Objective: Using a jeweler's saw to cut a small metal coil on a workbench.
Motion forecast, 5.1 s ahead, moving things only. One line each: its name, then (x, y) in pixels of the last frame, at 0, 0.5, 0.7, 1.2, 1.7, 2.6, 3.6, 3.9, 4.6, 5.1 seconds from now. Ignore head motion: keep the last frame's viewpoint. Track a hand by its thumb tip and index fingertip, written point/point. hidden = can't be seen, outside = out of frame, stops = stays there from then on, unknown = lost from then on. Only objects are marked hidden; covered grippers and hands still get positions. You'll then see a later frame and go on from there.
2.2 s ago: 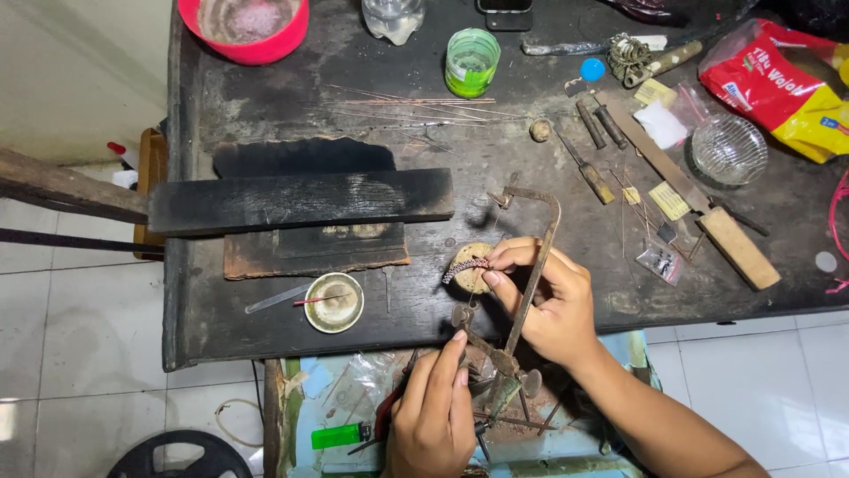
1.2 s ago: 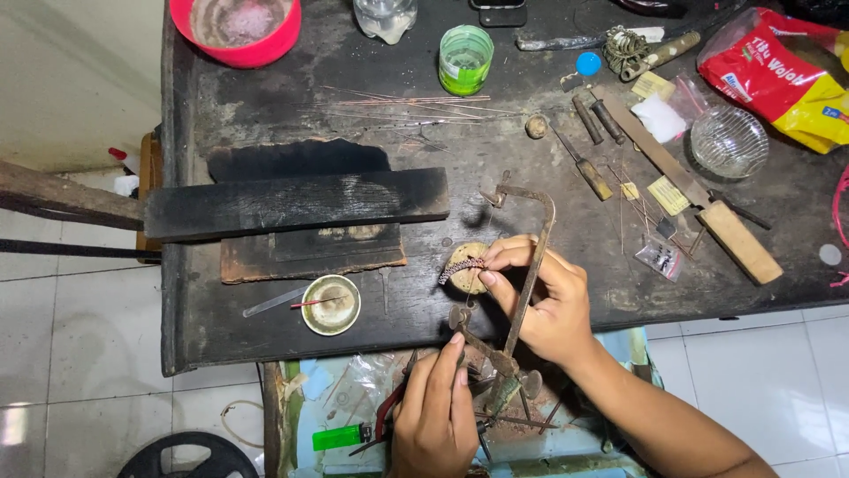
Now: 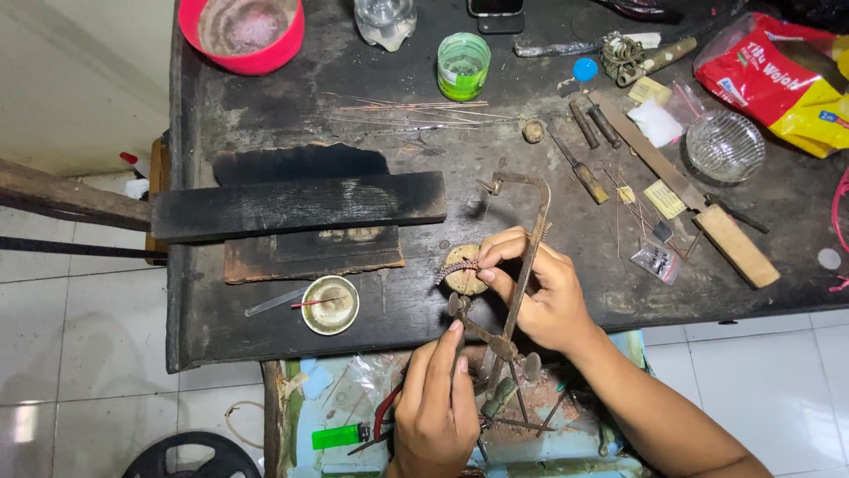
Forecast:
jeweler's saw: (524, 275) (524, 274) (524, 274) (525, 276) (527, 279) (526, 274) (536, 275) (534, 279) (525, 300) (527, 300)
left hand: (456, 359)/(456, 326) (460, 361)/(459, 323) (459, 361)/(458, 324) (454, 357)/(459, 323) (457, 363)/(457, 329) (462, 359)/(461, 326) (463, 355)/(464, 325) (463, 361)/(463, 327) (454, 383)/(457, 354) (452, 378)/(455, 351)

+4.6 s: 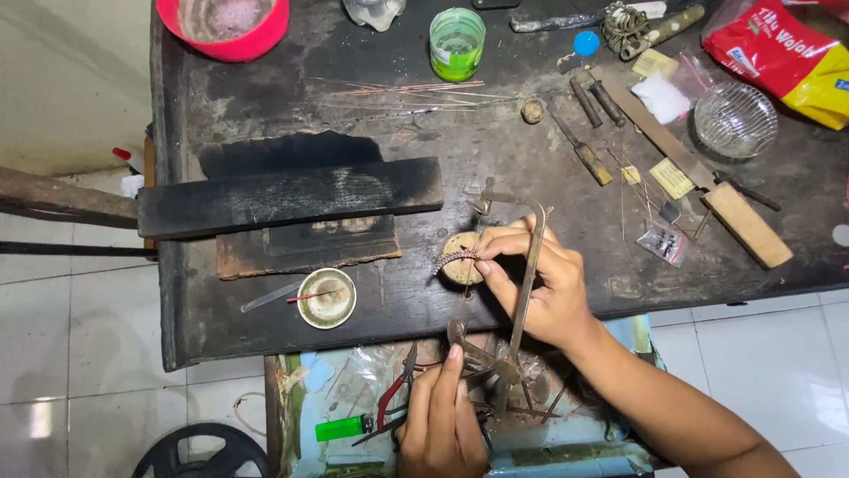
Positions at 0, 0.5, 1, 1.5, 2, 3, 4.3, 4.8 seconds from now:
jeweler's saw: (525, 292) (528, 291) (527, 298) (526, 299) (516, 300) (458, 314) (405, 285) (405, 285)

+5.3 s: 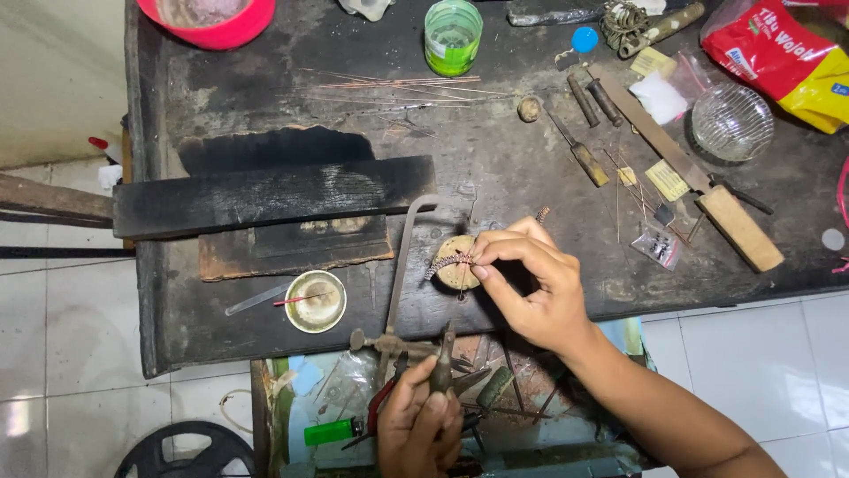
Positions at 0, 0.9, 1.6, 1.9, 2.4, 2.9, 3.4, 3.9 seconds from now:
jeweler's saw: (397, 287) (394, 292) (392, 296) (394, 295) (263, 265) (313, 177) (182, 266) (168, 281)
curved copper wire coil: (448, 260) (448, 259) (448, 259) (449, 258) (451, 260) (464, 261) (488, 344) (487, 356)
left hand: (441, 394)/(441, 357) (437, 401)/(440, 366) (434, 403)/(432, 371) (433, 409)/(429, 375) (400, 353)/(370, 313) (425, 278)/(403, 250) (459, 379)/(401, 326) (451, 390)/(396, 335)
right hand: (476, 266)/(480, 264) (476, 264)/(479, 263) (475, 264)/(480, 263) (476, 264)/(479, 263) (478, 266)/(485, 258) (479, 277)/(493, 257) (529, 342)/(567, 331) (526, 365)/(564, 349)

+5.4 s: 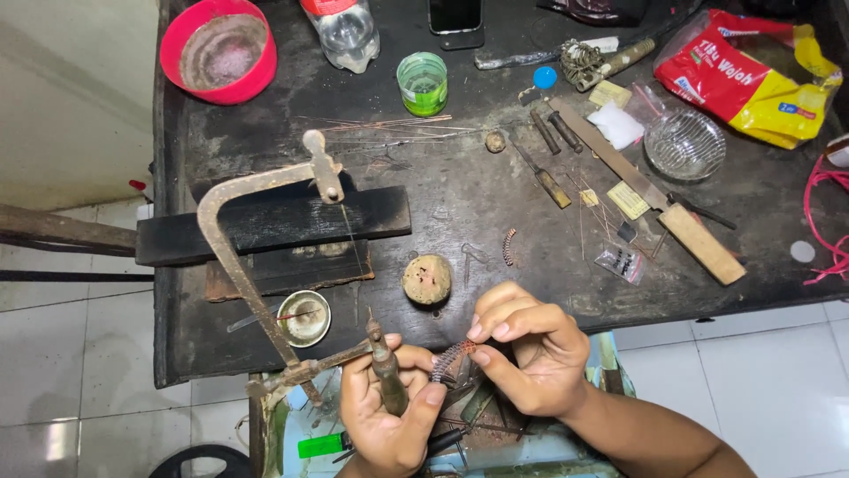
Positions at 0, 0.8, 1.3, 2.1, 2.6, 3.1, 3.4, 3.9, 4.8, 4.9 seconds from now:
jeweler's saw: (247, 288) (276, 275) (311, 270) (329, 259) (325, 256) (331, 250) (319, 250) (337, 250) (294, 257) (296, 257)
curved copper wire coil: (450, 355) (454, 355) (457, 354) (455, 356) (453, 351) (455, 335) (444, 337) (449, 334) (448, 346) (448, 345)
left hand: (435, 387)/(397, 347) (443, 373)/(400, 334) (456, 373)/(414, 336) (458, 391)/(427, 340) (454, 386)/(422, 334) (457, 370)/(417, 330) (453, 365)/(415, 324) (459, 368)/(417, 329) (429, 357)/(395, 313) (429, 356)/(399, 317)
right hand: (478, 349)/(503, 337) (480, 346)/(508, 334) (475, 356)/(502, 328) (468, 346)/(495, 314) (469, 342)/(495, 312) (460, 356)/(472, 316) (448, 357)/(455, 316) (456, 345)/(455, 317) (451, 350)/(439, 320) (453, 348)/(442, 323)

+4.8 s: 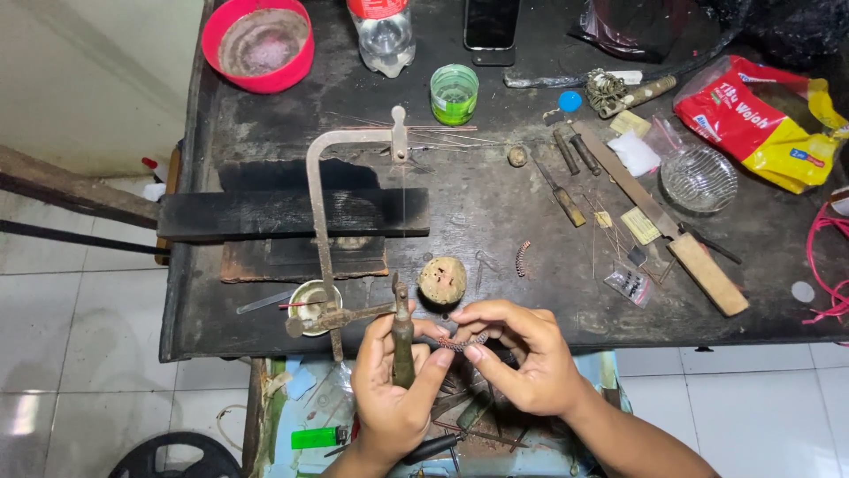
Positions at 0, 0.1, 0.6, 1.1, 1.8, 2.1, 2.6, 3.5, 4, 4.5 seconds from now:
jeweler's saw: (322, 243) (323, 243) (325, 242) (325, 241) (348, 266) (489, 313) (490, 304) (490, 302) (493, 301) (497, 300)
curved copper wire coil: (463, 344) (463, 343) (463, 338) (461, 337) (474, 272) (455, 278) (440, 283) stops
left hand: (443, 353)/(413, 308) (443, 352)/(417, 312) (444, 350)/(414, 308) (443, 348)/(417, 309) (399, 371)/(393, 338) (418, 407)/(417, 373) (421, 392)/(420, 355) stops
right hand: (467, 348)/(457, 318) (468, 346)/(459, 321) (458, 353)/(463, 332) (456, 350)/(468, 323) (478, 278)/(475, 273) (461, 288)/(462, 277) (449, 291)/(451, 283) (452, 288)/(454, 287) stops

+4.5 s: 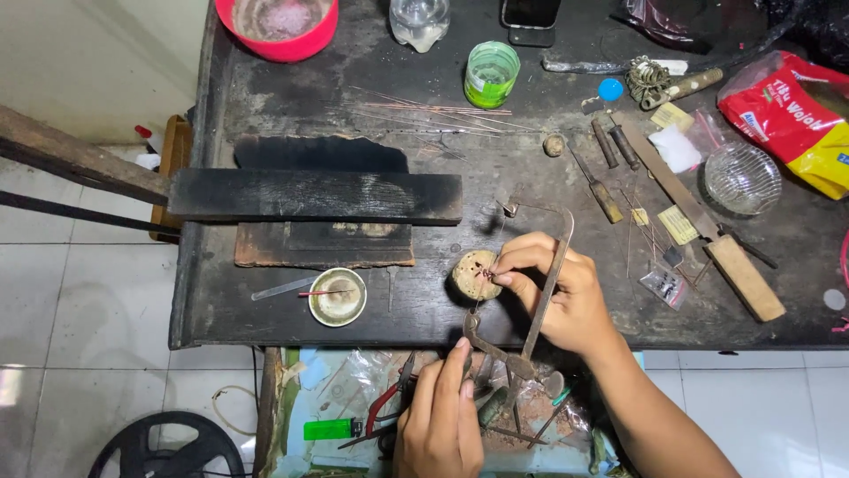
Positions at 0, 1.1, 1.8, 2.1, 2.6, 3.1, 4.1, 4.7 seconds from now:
jeweler's saw: (547, 292) (542, 294) (541, 295) (543, 289) (540, 297) (540, 303) (537, 305) (537, 312)
left hand: (463, 385)/(467, 343) (470, 386)/(470, 343) (465, 389)/(467, 342) (465, 383)/(469, 339) (463, 391)/(467, 351) (458, 398)/(465, 359) (462, 394)/(466, 357) (454, 405)/(463, 370)

